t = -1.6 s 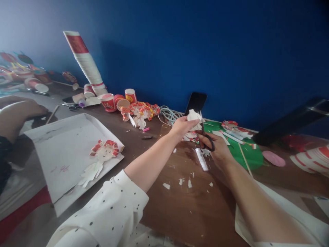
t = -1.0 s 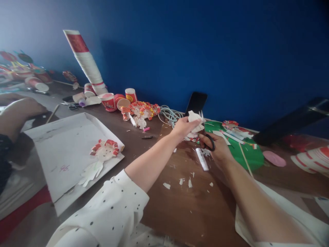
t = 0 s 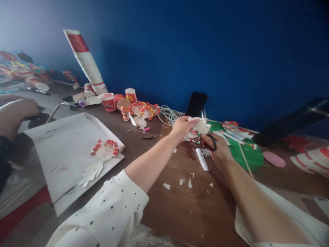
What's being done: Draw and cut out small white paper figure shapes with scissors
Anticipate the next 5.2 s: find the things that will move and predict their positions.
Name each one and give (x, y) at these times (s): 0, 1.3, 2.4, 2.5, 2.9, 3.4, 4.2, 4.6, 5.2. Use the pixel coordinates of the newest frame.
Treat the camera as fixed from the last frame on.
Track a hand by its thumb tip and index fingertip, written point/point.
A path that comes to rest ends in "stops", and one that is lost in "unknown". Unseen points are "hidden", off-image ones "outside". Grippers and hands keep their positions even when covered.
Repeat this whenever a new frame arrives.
white paper figure cutout: (200, 126) (202, 125) (209, 126) (209, 126) (208, 126) (205, 125) (195, 118) (196, 119) (196, 120)
right hand: (200, 134)/(203, 143) (199, 135)/(202, 141) (201, 134)/(203, 142) (201, 134)/(203, 142) (200, 133)/(204, 143) (202, 132)/(206, 142) (199, 136)/(195, 132) (198, 135)/(195, 134) (198, 134)/(197, 138)

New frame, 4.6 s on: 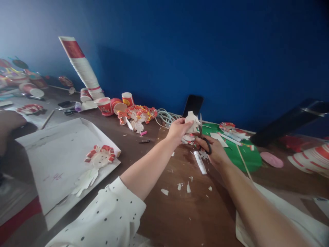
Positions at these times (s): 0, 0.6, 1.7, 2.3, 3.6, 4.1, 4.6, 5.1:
right hand: (195, 138)/(192, 136) (195, 137)/(194, 141) (195, 137)/(196, 142) (194, 137)/(194, 142) (194, 137)/(198, 146) stops

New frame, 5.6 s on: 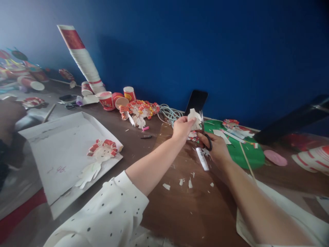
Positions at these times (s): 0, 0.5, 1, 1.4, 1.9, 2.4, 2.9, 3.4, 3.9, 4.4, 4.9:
right hand: (197, 133)/(201, 144) (197, 134)/(199, 141) (197, 133)/(200, 143) (197, 133)/(199, 141) (196, 133)/(198, 142) (196, 134)/(197, 141) (196, 134)/(196, 138) (196, 133)/(200, 143) (197, 134)/(201, 144) (196, 134)/(202, 144) (196, 134)/(199, 142)

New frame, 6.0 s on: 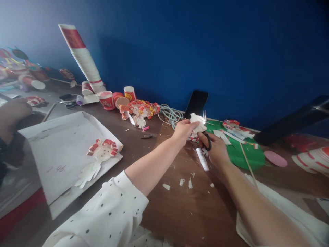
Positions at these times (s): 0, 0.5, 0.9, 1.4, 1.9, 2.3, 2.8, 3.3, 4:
white paper figure cutout: (198, 123) (199, 124) (198, 123) (193, 119) (187, 119) (186, 118) (187, 116) (189, 115) (191, 114)
left hand: (200, 122)/(198, 124) (200, 123)/(198, 125) (199, 122)/(196, 125) (196, 120)/(194, 121) (189, 121)/(188, 121) (188, 120)/(186, 120) (188, 120)/(186, 118) stops
right hand: (197, 133)/(200, 142) (198, 133)/(202, 143) (200, 132)/(203, 142) (200, 131)/(198, 136) (198, 133)/(195, 135) (197, 133)/(196, 140) (196, 132)/(193, 135) (194, 134)/(192, 135) (194, 134)/(192, 138)

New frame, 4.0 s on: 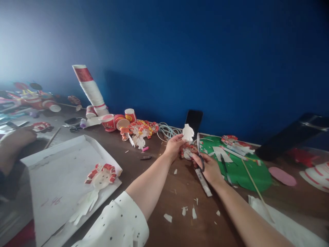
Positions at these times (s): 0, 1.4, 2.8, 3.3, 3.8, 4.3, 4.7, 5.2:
white paper figure cutout: (188, 133) (190, 132) (196, 135) stops
left hand: (187, 140)/(184, 135) (189, 139)/(185, 140) (193, 142)/(187, 143) (193, 142)/(186, 143) (193, 142)/(187, 143) (193, 142)/(187, 144) stops

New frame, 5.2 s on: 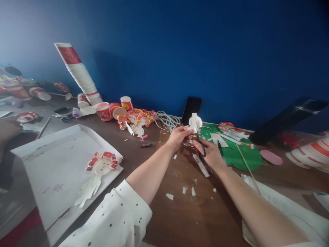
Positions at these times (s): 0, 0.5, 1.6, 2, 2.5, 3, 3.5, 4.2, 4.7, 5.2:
right hand: (193, 141)/(190, 140) (192, 141)/(190, 139) (192, 142)/(193, 149) (192, 141)/(195, 151) (191, 142)/(191, 147) (192, 141)/(191, 145) (192, 141)/(192, 146) (192, 141)/(193, 148) stops

